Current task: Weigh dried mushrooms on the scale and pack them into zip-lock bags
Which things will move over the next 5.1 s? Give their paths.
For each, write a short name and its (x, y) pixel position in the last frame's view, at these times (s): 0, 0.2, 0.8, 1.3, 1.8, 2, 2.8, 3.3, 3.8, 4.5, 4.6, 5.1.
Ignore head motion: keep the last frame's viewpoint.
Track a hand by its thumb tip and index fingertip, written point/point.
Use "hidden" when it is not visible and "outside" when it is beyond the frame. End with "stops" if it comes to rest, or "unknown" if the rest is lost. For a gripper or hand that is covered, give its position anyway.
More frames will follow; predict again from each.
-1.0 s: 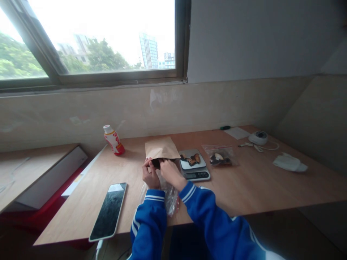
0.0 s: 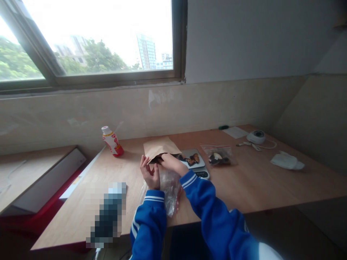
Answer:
clear zip-lock bag with red seal: hidden hidden hidden hidden hidden hidden hidden hidden hidden (170, 185) (170, 184) (192, 166)
dark dried mushroom piece: hidden (158, 160) (185, 149) (188, 153) stops
left hand: (156, 164)/(149, 158) (155, 163)/(148, 158) (157, 164)/(149, 158) (157, 163)/(149, 158) (157, 164)/(149, 158) (157, 163)/(149, 159) (157, 163)/(149, 159) (157, 164)/(149, 159) (153, 165)/(147, 161) (149, 170)/(153, 170) (157, 174)/(162, 178) (182, 172)/(184, 162)

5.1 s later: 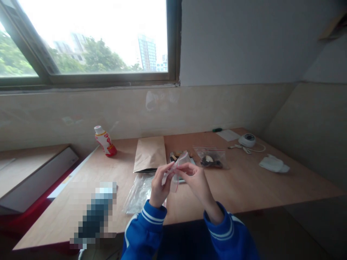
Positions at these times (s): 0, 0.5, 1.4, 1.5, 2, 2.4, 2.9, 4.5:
clear zip-lock bag with red seal: (179, 168) (172, 158) (165, 165) (165, 165) (165, 167) (165, 167) (164, 167) hidden
bunch of dried mushroom pieces: (176, 156) (176, 156) (181, 156) (183, 156) (163, 159) (164, 161) (160, 165) hidden
left hand: (170, 173)/(172, 164) (164, 162)/(161, 154) (164, 168)/(160, 161) (164, 168)/(160, 161) (164, 169)/(159, 162) (164, 170)/(159, 164) (160, 170)/(156, 166) unknown
right hand: (174, 168)/(176, 168) (194, 151)/(191, 151) (188, 159)/(187, 154) (187, 157)/(187, 152) (169, 167)/(163, 158) (167, 167)/(165, 152) (178, 161)/(175, 155) (160, 156)/(161, 153)

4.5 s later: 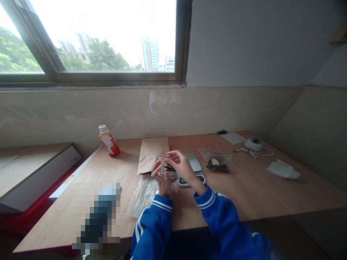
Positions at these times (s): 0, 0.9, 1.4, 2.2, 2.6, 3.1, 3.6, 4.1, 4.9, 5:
clear zip-lock bag with red seal: hidden (169, 171) (168, 173) (182, 179) (182, 180) (191, 180) (194, 182) stops
bunch of dried mushroom pieces: hidden (169, 171) (166, 172) (182, 185) (182, 185) (192, 183) (197, 186) (198, 187) stops
right hand: (168, 158)/(168, 155) (177, 156)/(177, 150) (173, 174)/(175, 160) (194, 164)/(190, 162) (194, 170)/(190, 168) (208, 167)/(204, 170) (211, 171)/(209, 172) (211, 172)/(209, 172) (212, 173)/(211, 173) (213, 172)/(212, 173)

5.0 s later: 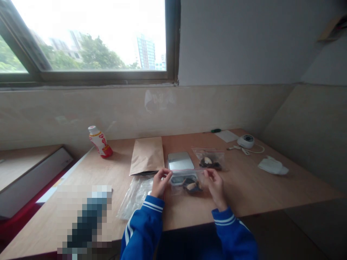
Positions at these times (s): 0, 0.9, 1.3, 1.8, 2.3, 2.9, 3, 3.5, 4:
left hand: (172, 172)/(171, 174) (174, 175)/(174, 176) (173, 174)/(173, 176) (176, 176)/(174, 175) (176, 175)/(175, 176) (176, 175)/(175, 177) stops
right hand: (204, 171)/(204, 172) (201, 173)/(200, 173) (202, 172)/(202, 173) (199, 174)/(197, 170) (198, 174)/(196, 173) (198, 175)/(197, 174) (199, 174)/(198, 174) (194, 177)/(194, 177) (193, 177)/(194, 178)

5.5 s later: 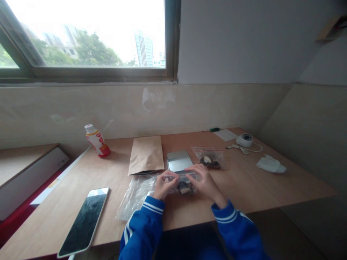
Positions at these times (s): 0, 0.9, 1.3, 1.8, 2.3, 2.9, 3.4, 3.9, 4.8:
brown kraft paper pouch: (146, 155) (146, 155) (146, 155) (146, 155) (146, 155) (153, 151) (155, 155) stops
clear zip-lock bag with red seal: (183, 184) (181, 186) (183, 190) (219, 167) (214, 162) stops
bunch of dried mushroom pieces: (185, 188) (183, 189) (187, 193) (221, 173) (220, 170) (218, 167) stops
left hand: (180, 177)/(178, 179) (179, 176)/(177, 179) (173, 172)/(181, 178) (160, 168)/(173, 178) (149, 168)/(150, 156) (146, 157)/(147, 152) (153, 163)/(155, 158) (153, 166)/(155, 160) (148, 166)/(150, 161)
right hand: (188, 175)/(186, 171) (182, 177)/(182, 180) (189, 178)/(188, 183) (223, 161)/(221, 154) (205, 166)/(208, 156) (155, 174)/(151, 169) (149, 166)/(149, 161) unknown

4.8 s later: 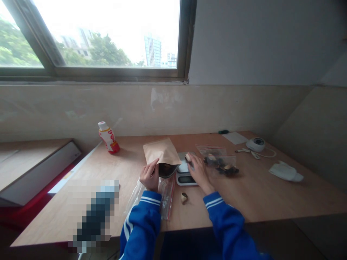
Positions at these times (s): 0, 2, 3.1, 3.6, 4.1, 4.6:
right hand: (190, 163)/(188, 154) (165, 173)/(159, 170) (186, 169)/(184, 165) (186, 168)/(180, 165) (175, 181)/(166, 179) (163, 171)/(161, 172)

